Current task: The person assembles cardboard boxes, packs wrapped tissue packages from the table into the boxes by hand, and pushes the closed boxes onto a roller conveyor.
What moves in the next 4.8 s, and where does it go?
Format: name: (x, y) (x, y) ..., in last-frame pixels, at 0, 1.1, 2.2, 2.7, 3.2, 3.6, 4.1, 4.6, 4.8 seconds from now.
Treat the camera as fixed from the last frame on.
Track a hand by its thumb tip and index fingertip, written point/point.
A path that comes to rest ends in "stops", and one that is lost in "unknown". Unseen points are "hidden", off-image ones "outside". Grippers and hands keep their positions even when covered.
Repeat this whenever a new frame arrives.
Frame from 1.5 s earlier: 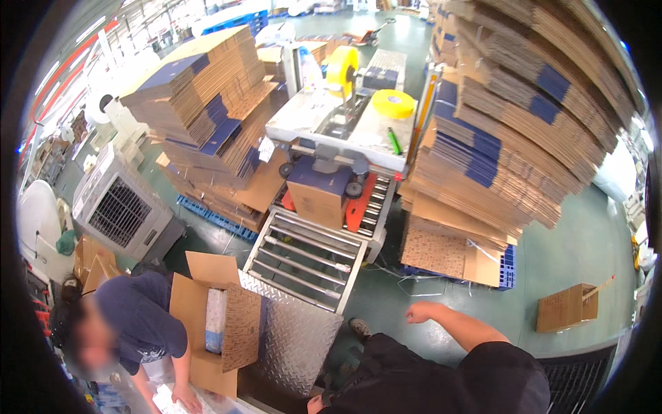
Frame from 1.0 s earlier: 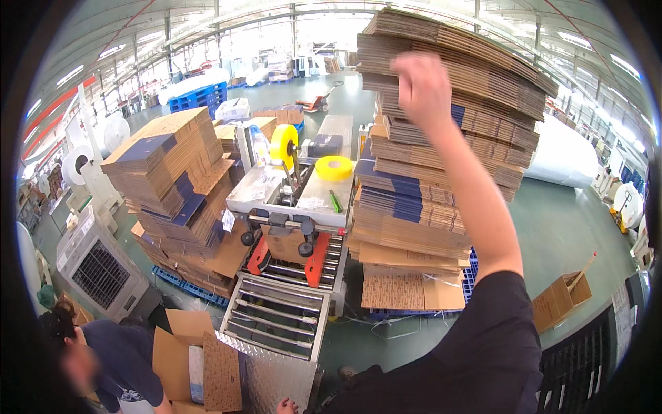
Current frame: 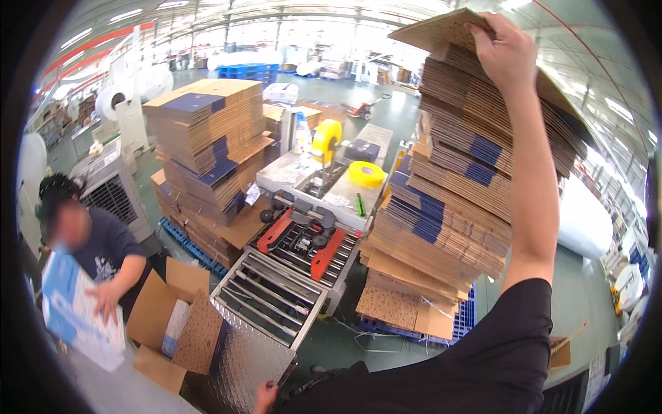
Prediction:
brown and navy cardboard box: (486, 52) (249, 374) (279, 356) (247, 371) (262, 336) (254, 351) (216, 373) (200, 367) (200, 367)
blue and white tissue pack: hidden outside outside outside outside outside outside outside (153, 409)
left hand: (277, 386)/(273, 382) (211, 383)/(177, 394) (277, 385)/(251, 364) (194, 411)/(204, 406) (253, 379)/(230, 362) (264, 382)/(239, 384) unknown
right hand: (473, 26)/(475, 15) (297, 340)/(289, 332) (314, 344)/(316, 315) (304, 333)/(297, 324) (275, 388)/(259, 381) (286, 322)/(285, 318) (255, 358)/(247, 336) outside/(138, 411) outside/(140, 396)

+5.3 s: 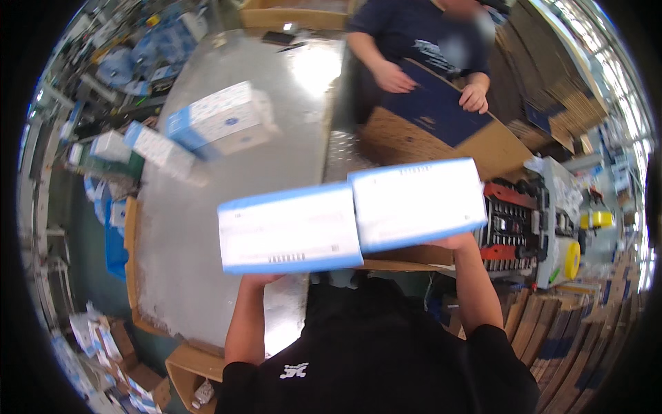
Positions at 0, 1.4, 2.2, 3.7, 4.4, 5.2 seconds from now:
brown and navy cardboard box: (409, 257) (409, 257) (397, 243) (404, 231) stops
blue and white tissue pack: (417, 204) (400, 228) hidden hidden hidden hidden
blue and white tissue pack: (162, 151) (229, 200) (395, 241) (369, 245) stops
blue and white tissue pack: hidden hidden hidden (200, 171) (207, 273) (169, 281)
left hand: (291, 261)/(282, 232) (233, 254)/(226, 241) (369, 293)/(367, 280) (229, 221)/(205, 211) (228, 314)/(202, 290) (206, 284)/(182, 281)
right hand: (418, 241)/(417, 203) (341, 243)/(337, 213) (393, 248)/(390, 222) (311, 257)/(302, 249) (375, 250)/(375, 248) (196, 232)/(191, 211)

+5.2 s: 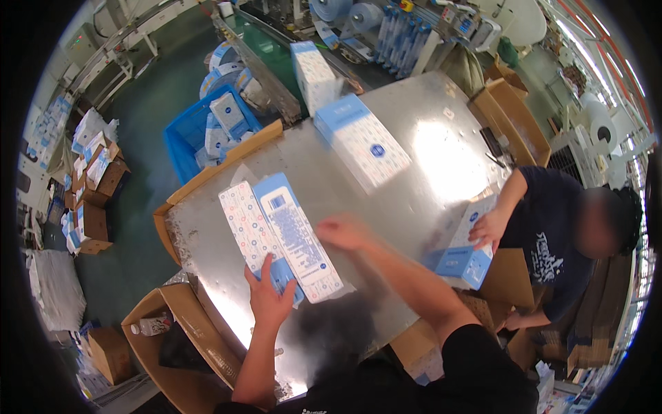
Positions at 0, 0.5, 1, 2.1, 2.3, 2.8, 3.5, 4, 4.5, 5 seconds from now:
brown and navy cardboard box: (424, 350) (424, 350) (424, 350) (412, 351) (406, 339) (412, 352) (419, 358) (440, 376) (440, 367) (483, 388)
blue and white tissue pack: (253, 238) (271, 224) (289, 224) (460, 361) (455, 355) (452, 358) (452, 358) hidden hidden hidden
blue and white tissue pack: (298, 238) (315, 224) (336, 244) (421, 362) (421, 362) (421, 362) (421, 362) hidden hidden hidden
blue and white tissue pack: (362, 142) (344, 198) (384, 248) (380, 361) (380, 361) (380, 361) (380, 361) hidden hidden hidden
left hand: (298, 284)/(271, 255) (306, 264)/(273, 240) (284, 280)/(278, 254) (450, 369)/(469, 357) (443, 366)/(464, 354) (416, 385)/(425, 362) (418, 358)/(421, 340) (470, 385)/(488, 378) (444, 350)/(438, 336) (482, 372)/(483, 359)
right hand: (328, 226)/(334, 201) (358, 233)/(361, 197) (380, 314)/(394, 275) outside (444, 403)/(448, 403) (454, 407)/(450, 408) (418, 407)/(435, 392) (445, 397)/(468, 397) (477, 377)/(477, 376) (500, 384)/(507, 389)

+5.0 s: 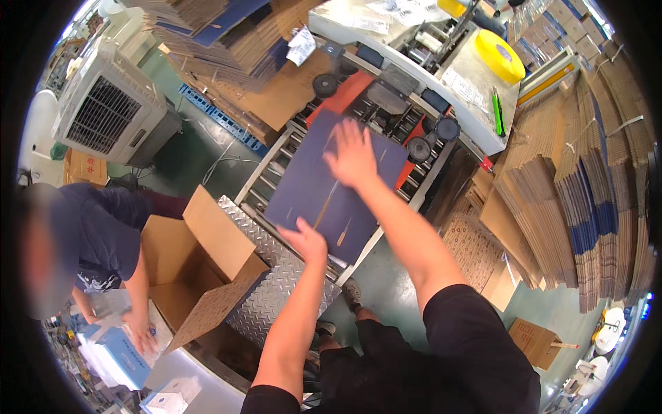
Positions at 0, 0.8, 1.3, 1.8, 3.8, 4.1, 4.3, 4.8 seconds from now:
brown and navy cardboard box: (336, 186) (354, 150) (368, 138) (371, 134) hidden hidden hidden hidden
brown and navy cardboard box: hidden hidden hidden hidden hidden hidden outside (263, 395)
left hand: (297, 218)/(277, 222) (316, 338)/(312, 330) (317, 363)/(314, 358) (318, 353)/(313, 345) (322, 345)/(314, 332) (316, 375)/(274, 352) (342, 406)/(308, 399) (257, 399)/(249, 400)
right hand: (324, 156)/(338, 126) (391, 243)/(396, 213) (328, 141)/(340, 108) (330, 272)/(321, 258) unknown

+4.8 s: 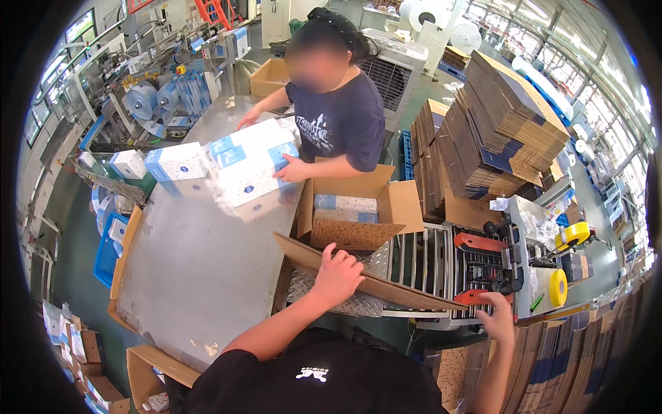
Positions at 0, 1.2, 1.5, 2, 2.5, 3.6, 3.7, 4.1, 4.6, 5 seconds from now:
brown and navy cardboard box: (372, 279) (359, 286) (391, 294) (392, 308) (341, 279) (379, 292) (384, 292) (331, 268) (324, 258) (324, 258)
blue and white tissue pack: (178, 162) (178, 162) (178, 162) (178, 162) (178, 162) (178, 162) (178, 162) (178, 162) (209, 152) (189, 169)
blue and white tissue pack: (128, 164) (128, 164) (128, 164) (128, 164) (128, 164) (128, 164) (128, 164) (128, 164) (128, 164) (175, 160)
left hand: (362, 277)/(360, 271) (310, 273)/(279, 252) (335, 297)/(345, 258) (380, 283)/(397, 263) (291, 251)/(282, 238) (324, 280)/(312, 260) (341, 298)/(327, 283) (246, 237)/(233, 226) (216, 192)/(208, 172) (190, 208)/(177, 185)
right hand: (481, 312)/(485, 298) (435, 308)/(437, 297) (435, 316)/(451, 290) (412, 346)/(423, 326) (388, 314)/(388, 311) (415, 321)/(422, 313) (419, 316)/(421, 309) (368, 297)/(378, 286) (331, 244)/(334, 227) (235, 220)/(218, 195)

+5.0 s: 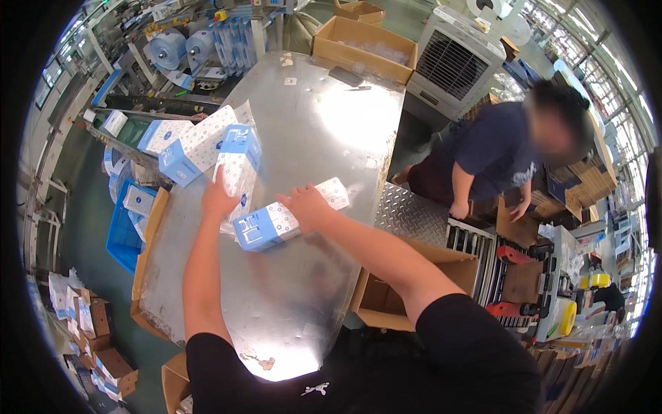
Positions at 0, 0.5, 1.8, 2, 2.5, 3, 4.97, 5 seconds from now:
blue and white tissue pack: (290, 214) (461, 256) hidden hidden hidden hidden hidden hidden
blue and white tissue pack: (236, 171) (337, 263) hidden hidden hidden hidden hidden hidden
blue and white tissue pack: (197, 146) (197, 146) (305, 193) (384, 233) (416, 272) (402, 286) stops
blue and white tissue pack: (163, 137) (163, 137) (163, 137) (163, 137) (163, 137) (163, 137) (330, 159) (328, 158)
blue and white tissue pack: hidden (205, 147) (205, 147) (205, 147) (205, 147) (205, 147) (281, 190) (286, 190)
left hand: (234, 204)/(214, 173) (328, 295)/(319, 256) (287, 199)/(271, 177) (332, 206)/(330, 200) (386, 322)/(382, 320) (245, 388)/(237, 386) (296, 207)/(291, 196) (290, 199)/(285, 188)
right hand: (302, 228)/(279, 196) (450, 279)/(456, 250) (398, 283)/(398, 260) (391, 262)/(408, 222) (407, 286)/(418, 262) (403, 279)/(399, 274) (367, 162)/(376, 139) (367, 164)/(375, 140)

